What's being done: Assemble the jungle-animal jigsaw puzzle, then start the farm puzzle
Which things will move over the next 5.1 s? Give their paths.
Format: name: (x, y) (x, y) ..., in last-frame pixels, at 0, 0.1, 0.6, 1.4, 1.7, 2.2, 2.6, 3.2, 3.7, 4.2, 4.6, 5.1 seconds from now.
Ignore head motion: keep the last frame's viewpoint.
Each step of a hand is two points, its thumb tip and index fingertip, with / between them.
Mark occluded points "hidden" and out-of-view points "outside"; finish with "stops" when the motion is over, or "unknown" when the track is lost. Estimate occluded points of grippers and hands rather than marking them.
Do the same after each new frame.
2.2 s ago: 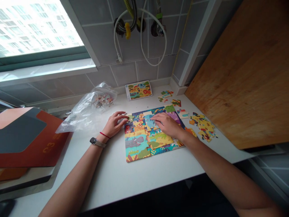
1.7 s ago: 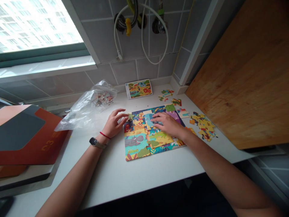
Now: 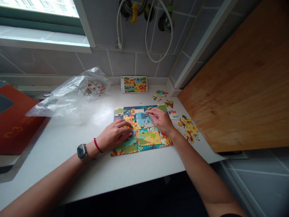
left hand: (132, 133)/(133, 134) (132, 133)/(133, 134) (127, 125)/(129, 126) (128, 130)/(132, 129) (128, 130)/(132, 129) stops
right hand: (150, 113)/(143, 113) (151, 112)/(144, 112) (151, 111)/(145, 110) (142, 127)/(139, 121) (142, 126)/(139, 120) (140, 124)/(138, 122) (140, 123)/(136, 123) (140, 123)/(134, 122) (139, 122)/(134, 121) (143, 123)/(139, 123) (148, 121)/(144, 119) (188, 132)/(185, 120)

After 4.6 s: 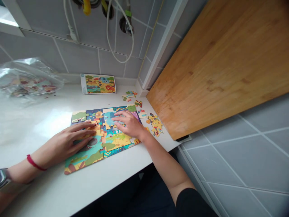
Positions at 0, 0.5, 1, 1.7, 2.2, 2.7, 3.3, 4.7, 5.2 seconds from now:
giraffe-pattern puzzle piece: hidden hidden (151, 120) (150, 118) (126, 110) (120, 112) (119, 112) (99, 136) (80, 126)
left hand: (90, 140)/(97, 136) (91, 139)/(96, 135) (91, 139)/(96, 135) (91, 138)/(96, 135) (91, 137)/(96, 134) (91, 137)/(96, 134) (92, 137)/(96, 134) (100, 140)/(98, 143) (82, 124)/(79, 132)
right hand: (116, 123)/(111, 120) (155, 127)/(152, 118) (154, 126)/(150, 118) (149, 119)/(149, 114) (127, 107)/(127, 107) (123, 110)/(122, 110) (122, 111)/(121, 111) (98, 145)/(108, 131) (112, 115)/(114, 120)

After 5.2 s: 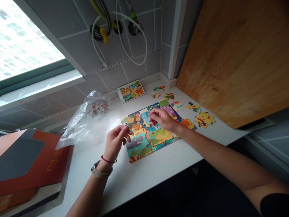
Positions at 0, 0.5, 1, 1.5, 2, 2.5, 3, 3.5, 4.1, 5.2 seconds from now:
left hand: (129, 127)/(129, 133) (124, 133)/(122, 142) (125, 134)/(126, 130) (122, 134)/(128, 129) (125, 134)/(127, 129) (125, 134)/(127, 130) (125, 134)/(127, 131) (125, 134)/(127, 131) (125, 134)/(126, 131) (122, 130)/(125, 127)
right hand: (148, 115)/(151, 118) (142, 123)/(144, 126) (133, 136)/(129, 134) (134, 136)/(129, 134) (127, 122)/(123, 118) (126, 121)/(125, 118) (126, 119)/(126, 117) (130, 121)/(126, 118) (129, 124)/(126, 119) (145, 157)/(140, 152)

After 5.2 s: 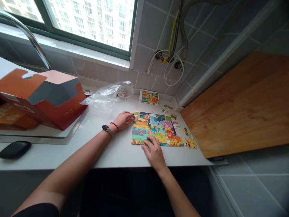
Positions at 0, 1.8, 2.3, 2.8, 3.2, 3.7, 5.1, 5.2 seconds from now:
left hand: (133, 119)/(135, 118) (185, 198)/(206, 175) outside/(212, 205) (173, 176)/(188, 178) (148, 132)/(152, 124) (127, 119)/(126, 111) (128, 122)/(128, 114) (130, 123)/(131, 115)

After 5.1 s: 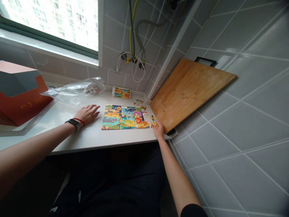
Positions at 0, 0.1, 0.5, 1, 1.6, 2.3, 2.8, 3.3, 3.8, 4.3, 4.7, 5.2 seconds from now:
yellow puzzle piece with grass tufts: (155, 125) (155, 125) (155, 125) (154, 124) (157, 122) (118, 110) (118, 112) (120, 115) (119, 115) (117, 115) (118, 110) (121, 111)
left hand: (99, 113)/(99, 107) (100, 113)/(102, 107) (113, 108)/(115, 100) (116, 114)/(119, 114) (116, 113)/(117, 115) (117, 110)/(116, 108) (118, 112)/(114, 111) (119, 116)/(118, 119) (116, 113)/(117, 115) (115, 113)/(115, 117) (116, 108)/(116, 113) (117, 112)/(118, 113)
right hand: (155, 126)/(154, 122) (154, 126)/(154, 122) (156, 126)/(156, 122) (155, 126)/(155, 121) (156, 124)/(156, 124) (120, 115)/(120, 110) (122, 115)/(122, 113) (125, 113)/(123, 113) (122, 115)/(124, 113) (119, 114)/(120, 118) (120, 112)/(119, 112) (125, 109)/(126, 110)

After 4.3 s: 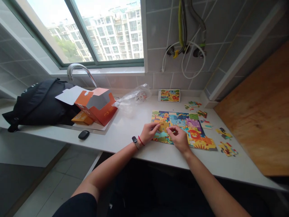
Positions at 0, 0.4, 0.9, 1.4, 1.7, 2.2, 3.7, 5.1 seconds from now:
yellow puzzle piece with grass tufts: (163, 127) (165, 121) (170, 118) (168, 118) (168, 117) (169, 120) (208, 115) (199, 119)
left hand: (162, 125)/(162, 128) (163, 119)/(163, 124) (164, 123)/(165, 123) (164, 123)/(164, 122) (164, 123)/(163, 121) (164, 125)/(164, 124) (167, 145)/(173, 130) (168, 145)/(172, 131)
right hand: (166, 128)/(168, 131) (168, 124)/(166, 124) (174, 120)/(174, 121) (172, 120)/(173, 122) (173, 119)/(175, 122) (173, 120)/(172, 118) (216, 114)/(216, 112) (173, 144)/(169, 137)

